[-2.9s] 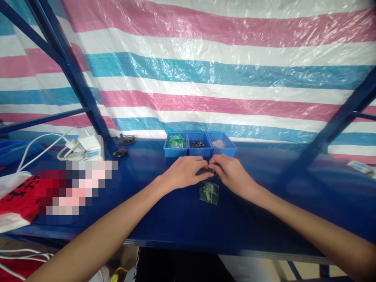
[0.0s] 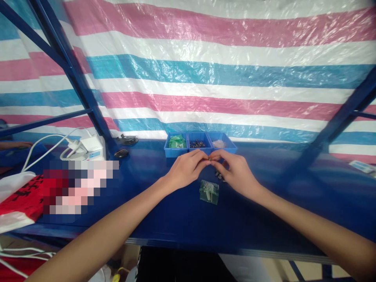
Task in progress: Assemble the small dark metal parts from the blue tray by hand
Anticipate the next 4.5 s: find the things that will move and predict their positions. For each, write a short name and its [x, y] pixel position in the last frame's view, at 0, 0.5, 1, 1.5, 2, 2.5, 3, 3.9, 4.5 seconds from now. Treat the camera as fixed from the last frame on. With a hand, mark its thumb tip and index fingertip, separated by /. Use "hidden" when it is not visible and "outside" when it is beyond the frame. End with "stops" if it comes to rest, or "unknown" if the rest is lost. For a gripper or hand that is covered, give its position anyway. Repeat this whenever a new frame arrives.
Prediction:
left hand: [209, 161]/[208, 163] [207, 163]/[210, 159] [208, 160]/[210, 159] [208, 160]/[211, 158] [212, 164]/[211, 162] [209, 160]/[212, 156] [200, 158]/[204, 151] [205, 169]/[206, 169] [205, 170]/[206, 170]
right hand: [213, 161]/[210, 161] [208, 161]/[211, 166] [210, 157]/[210, 165] [209, 157]/[210, 164] [209, 158]/[214, 167] [210, 158]/[209, 164] [206, 140]/[207, 142] [218, 169]/[214, 173] [222, 168]/[217, 173]

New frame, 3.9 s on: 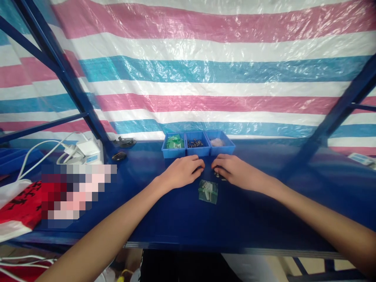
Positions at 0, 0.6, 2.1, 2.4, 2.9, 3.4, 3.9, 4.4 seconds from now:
small dark metal part: hidden [215, 169] [209, 163] stops
left hand: [203, 169]/[204, 169] [203, 170]/[204, 170] [208, 166]/[204, 170] [206, 166]/[202, 170] [206, 166]/[201, 171] [205, 163]/[205, 166] [208, 164]/[207, 163] [205, 163]/[207, 162]
right hand: [217, 169]/[212, 173] [221, 167]/[215, 172] [211, 162]/[209, 163] [212, 163]/[208, 165] [210, 161]/[209, 167] [208, 162]/[207, 164] [206, 160]/[211, 163] [207, 162]/[210, 161]

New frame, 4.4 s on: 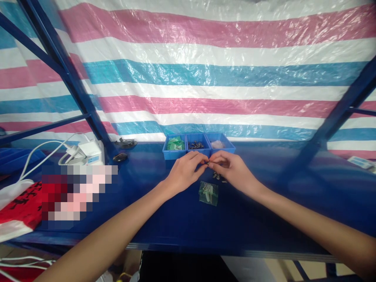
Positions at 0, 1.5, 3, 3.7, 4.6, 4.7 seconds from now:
left hand: [206, 165]/[208, 164] [207, 163]/[212, 157] [203, 171]/[206, 170] [201, 168]/[204, 168] stops
right hand: [208, 164]/[210, 163] [210, 162]/[209, 168] [217, 177]/[217, 181] [218, 176]/[218, 181] [210, 163]/[208, 166] [210, 164]/[208, 166]

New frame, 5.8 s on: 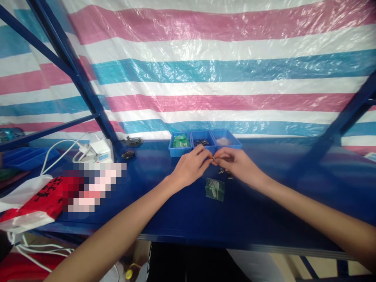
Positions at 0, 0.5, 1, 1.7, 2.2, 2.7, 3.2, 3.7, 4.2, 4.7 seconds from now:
small clear green bag of screws: [215, 190] [215, 190] [215, 190] [215, 190] [215, 190] [215, 189] [207, 171] [211, 163] [211, 160] [211, 160]
small dark metal part: [213, 158] [214, 157] [214, 157] [212, 156] [206, 136] hidden hidden hidden hidden hidden
left hand: [211, 160]/[211, 159] [212, 160]/[214, 158] [211, 158]/[218, 157] [215, 155]/[215, 155] [201, 146]/[201, 142] [217, 196]/[213, 181] [210, 173]/[209, 162] [211, 166]/[215, 156] [210, 159]/[213, 153] [210, 158]/[213, 156]
right hand: [213, 160]/[215, 162] [214, 158]/[217, 163] [213, 159]/[220, 168] [213, 156]/[212, 162] [206, 137]/[206, 141] [218, 160]/[212, 157] [213, 164]/[210, 163] [214, 157]/[214, 154] [212, 163]/[210, 150] [212, 162]/[210, 154]

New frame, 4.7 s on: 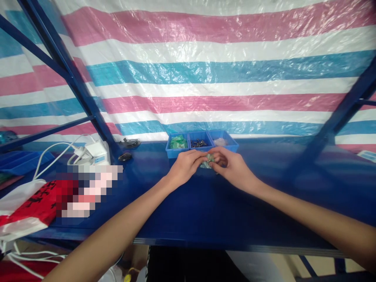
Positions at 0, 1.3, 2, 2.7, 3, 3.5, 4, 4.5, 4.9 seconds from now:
left hand: [207, 159]/[210, 157] [209, 161]/[212, 149] [206, 157]/[208, 157] [206, 161]/[210, 156] [206, 162]/[209, 158] [202, 163]/[206, 160] [211, 164]/[211, 161] [211, 167]/[208, 165] [212, 165]/[210, 147]
right hand: [209, 163]/[208, 155] [210, 159]/[212, 157] [212, 155]/[214, 153] [215, 153]/[214, 153] [213, 157]/[214, 155] [212, 159]/[212, 157] [212, 159]/[209, 160] [210, 164]/[211, 160] [211, 157]/[216, 149]

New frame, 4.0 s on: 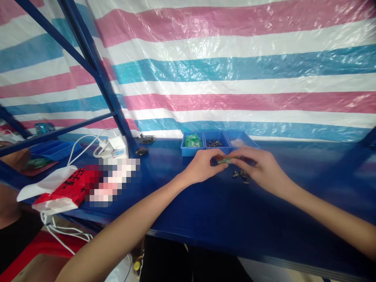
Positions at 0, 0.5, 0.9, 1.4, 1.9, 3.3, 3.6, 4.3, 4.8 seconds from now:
small clear green bag of screws: [224, 161] [225, 162] [228, 157] [204, 135] [197, 141] [194, 141] stops
left hand: [229, 165]/[229, 162] [229, 167]/[226, 165] [230, 165]/[228, 147] [202, 137]/[202, 130] [195, 142]/[200, 140] [228, 171]/[227, 170] [233, 175]/[225, 172] [231, 166]/[227, 163] [232, 164]/[233, 158]
right hand: [232, 159]/[227, 160] [228, 164]/[229, 161] [231, 157]/[235, 150] [210, 134]/[207, 129] [214, 142]/[212, 145] [234, 162]/[230, 166] [231, 161]/[234, 167] [228, 165]/[227, 165] [229, 160]/[230, 165]

